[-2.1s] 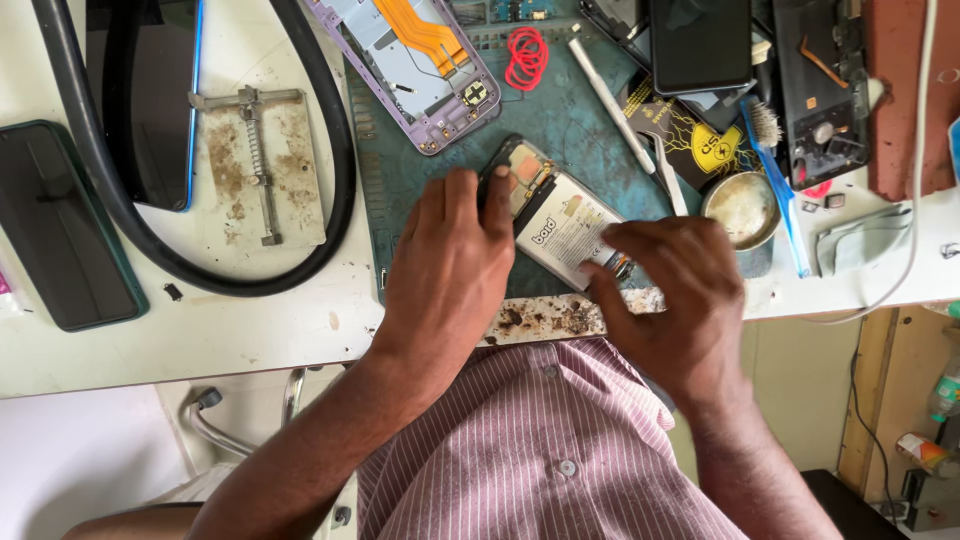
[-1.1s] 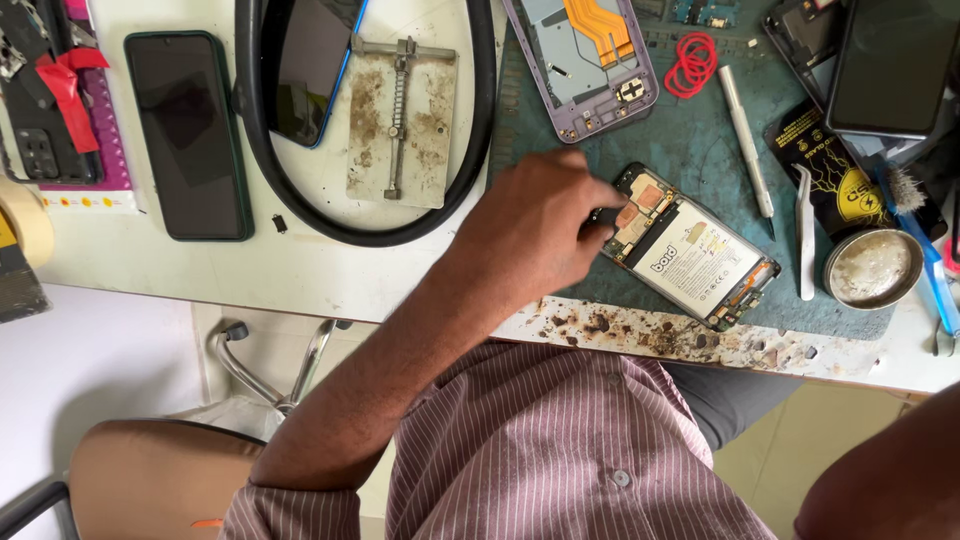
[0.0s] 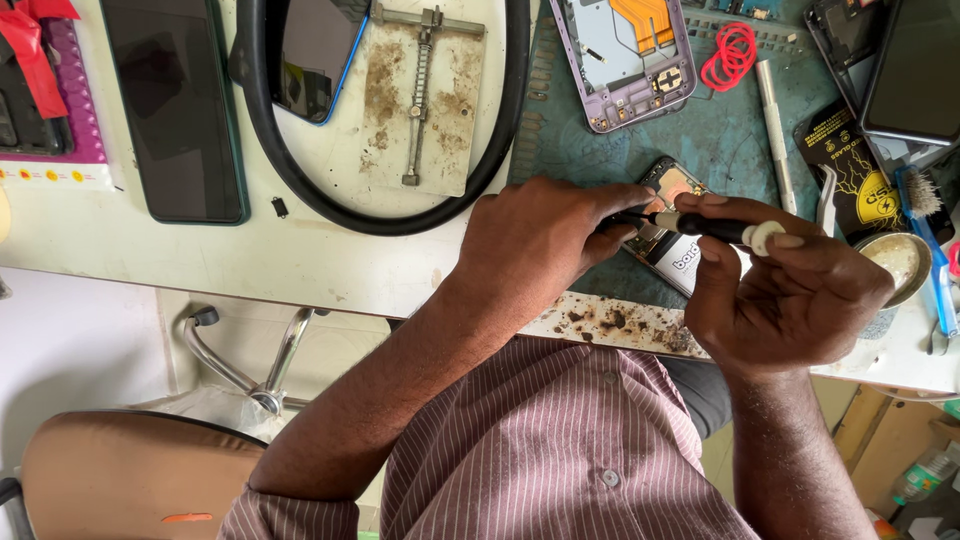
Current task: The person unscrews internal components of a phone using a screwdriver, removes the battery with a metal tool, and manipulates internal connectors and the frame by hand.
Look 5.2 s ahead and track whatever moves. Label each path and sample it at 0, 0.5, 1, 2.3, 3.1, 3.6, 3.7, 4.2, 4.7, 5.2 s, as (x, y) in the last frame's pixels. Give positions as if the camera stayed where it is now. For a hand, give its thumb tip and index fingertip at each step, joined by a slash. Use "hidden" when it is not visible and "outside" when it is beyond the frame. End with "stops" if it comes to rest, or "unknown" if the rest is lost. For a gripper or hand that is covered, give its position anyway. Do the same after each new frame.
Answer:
opened phone with white battery: (686, 247) (706, 253) (701, 268) (713, 257) stops
black and white screwdriver: (711, 228) (700, 242) (686, 243) (843, 247) (848, 343) (829, 342) (820, 340) (850, 285) (730, 222) (713, 227)
left hand: (628, 240)/(638, 195) (630, 241)/(644, 206) (634, 241)/(647, 209) (563, 237)/(568, 226) (621, 283)/(612, 238) (610, 278)/(601, 241) (611, 279)/(601, 242) (640, 259)/(621, 230) (636, 230)/(653, 201) (629, 223)/(645, 189)
right hand: (714, 233)/(790, 240) (670, 249)/(766, 234) (657, 245)/(736, 237) (783, 251)/(866, 260) (841, 305)/(803, 331) (795, 312)/(841, 306) (784, 313)/(855, 304) (776, 277)/outside (699, 227)/(800, 235) (672, 231)/(783, 242)

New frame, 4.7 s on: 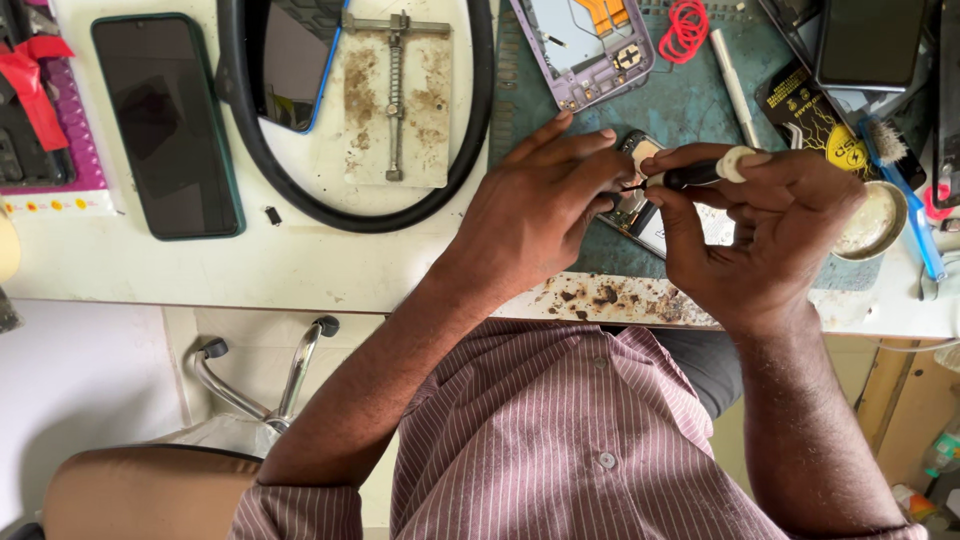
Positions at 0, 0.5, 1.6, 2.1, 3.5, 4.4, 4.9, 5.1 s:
black and white screwdriver: (690, 175) (676, 183) (665, 186) (652, 192) (758, 228) (694, 155) (677, 160) (675, 164)
left hand: (610, 204)/(621, 173) (603, 200)/(613, 165) (518, 212)/(524, 211) (516, 216)/(511, 202) (588, 204)/(539, 195) (616, 174)/(613, 165) (615, 175)/(621, 154) (615, 175)/(621, 153)
right hand: (664, 188)/(750, 173) (641, 196)/(737, 184) (651, 197)/(727, 174) (632, 197)/(690, 181) (732, 223)/(870, 181) (669, 167)/(756, 152) (654, 163)/(738, 152) (651, 167)/(732, 165)

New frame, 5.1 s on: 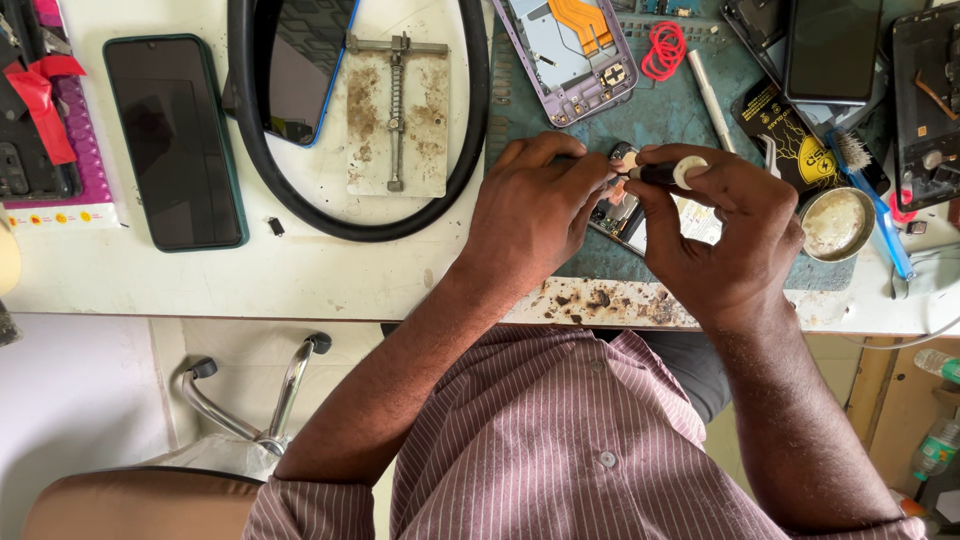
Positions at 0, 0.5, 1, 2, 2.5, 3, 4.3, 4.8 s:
black and white screwdriver: (658, 174) (660, 174) (682, 161) (661, 160) (652, 171) (655, 169) (740, 152) (689, 147)
left hand: (603, 187)/(607, 165) (604, 185)/(607, 163) (546, 164)/(550, 159) (535, 211)/(524, 211) (548, 180)/(531, 183) (552, 181)/(537, 173) (604, 168)/(592, 160) (599, 159)/(618, 145)
right hand: (636, 178)/(710, 173) (642, 180)/(715, 175) (646, 174)/(735, 141) (628, 168)/(709, 149) (626, 180)/(704, 161) (643, 173)/(711, 158) (698, 160)/(835, 145) (669, 150)/(745, 146)

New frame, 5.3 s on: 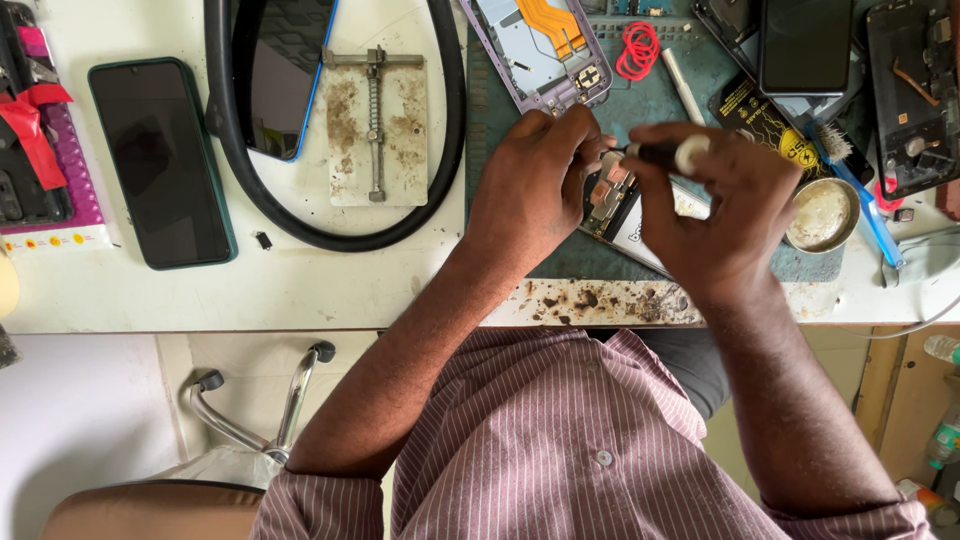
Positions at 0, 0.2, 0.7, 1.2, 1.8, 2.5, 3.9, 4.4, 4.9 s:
opened phone with white battery: (636, 214) (636, 215) (643, 219) (643, 220) (643, 218) (643, 218) (656, 215) stops
black and white screwdriver: (657, 153) (658, 136) (646, 130) (653, 121) (661, 118) (659, 118) (696, 148) (716, 156) (773, 195)
left hand: (585, 158)/(591, 147) (585, 157)/(587, 149) (593, 158)/(585, 148) (595, 158)/(584, 145) (592, 155)/(579, 154) (591, 156)/(579, 152) (506, 198)/(505, 193) (501, 232)/(491, 215) (581, 198)/(558, 174)
right hand: (641, 147)/(708, 145) (641, 143)/(714, 120) (623, 124)/(729, 73) (632, 124)/(741, 73) (635, 128)/(719, 93) (631, 130)/(712, 91) (681, 153)/(779, 141) (698, 160)/(800, 143) (740, 190)/(919, 153)

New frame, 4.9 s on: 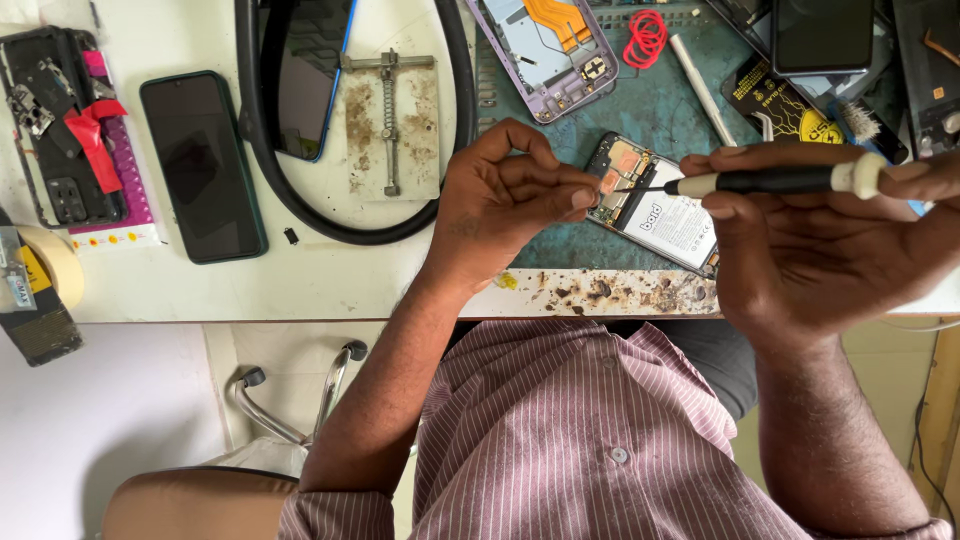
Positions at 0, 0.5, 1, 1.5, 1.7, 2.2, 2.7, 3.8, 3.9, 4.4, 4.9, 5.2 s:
black and white screwdriver: (758, 180) (721, 190) (682, 173) (626, 202) (624, 214) (627, 203) (621, 201) (636, 205) (625, 205) (624, 204) (733, 171) (702, 184)
left hand: (574, 191)/(551, 169) (580, 203)/(546, 175) (582, 207)/(556, 198) (575, 218)/(575, 205) (566, 218)/(576, 205) (567, 216)/(572, 203) (535, 224)/(535, 219) (534, 199)/(519, 195) (538, 195)/(521, 195) (550, 179)/(524, 184) (566, 196)/(538, 183) (571, 205)/(545, 185)
right hand: (727, 177)/(899, 130) (691, 191)/(783, 143) (660, 191)/(767, 156) (611, 215)/(670, 196) (610, 226)/(662, 212) (608, 221)/(679, 197) (610, 215)/(664, 185) (613, 225)/(671, 187) (612, 222)/(667, 193) (593, 221)/(671, 183) (706, 167)/(848, 132) (686, 178)/(822, 137)

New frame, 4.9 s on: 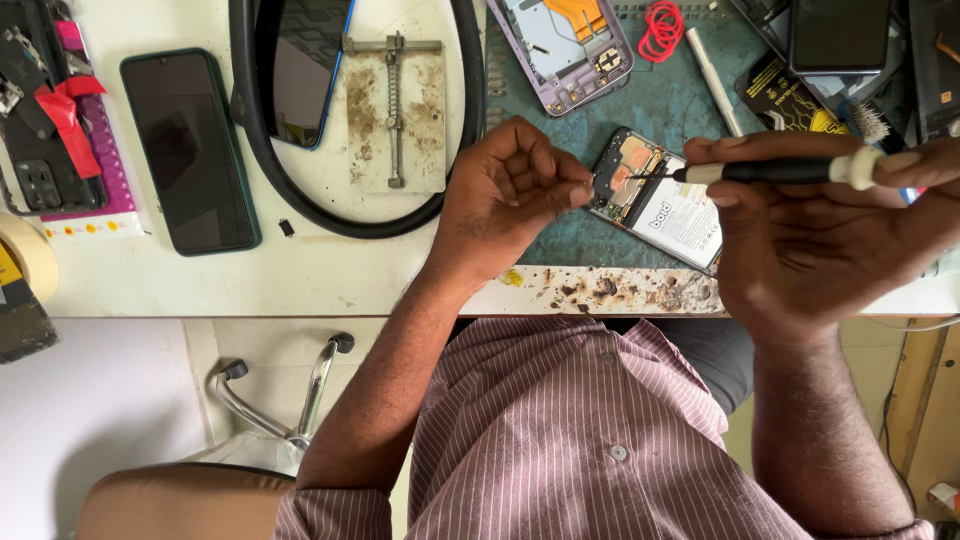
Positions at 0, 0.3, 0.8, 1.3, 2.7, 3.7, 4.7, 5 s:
black and white screwdriver: (765, 171) (732, 183) (725, 186) (705, 145) (666, 118) (642, 128) (793, 117) (792, 125)
left hand: (579, 190)/(551, 176) (584, 199)/(558, 178) (588, 199)/(560, 183) (594, 177)/(582, 168) (577, 173)/(595, 145) (588, 195)/(596, 144) (486, 226)/(478, 223) (486, 228)/(483, 204)
right hand: (734, 165)/(897, 134) (712, 176)/(869, 138) (696, 186)/(826, 159) (685, 144)/(799, 129) (643, 135)/(718, 95) (629, 140)/(698, 101) (756, 167)/(871, 112) (748, 148)/(901, 94)

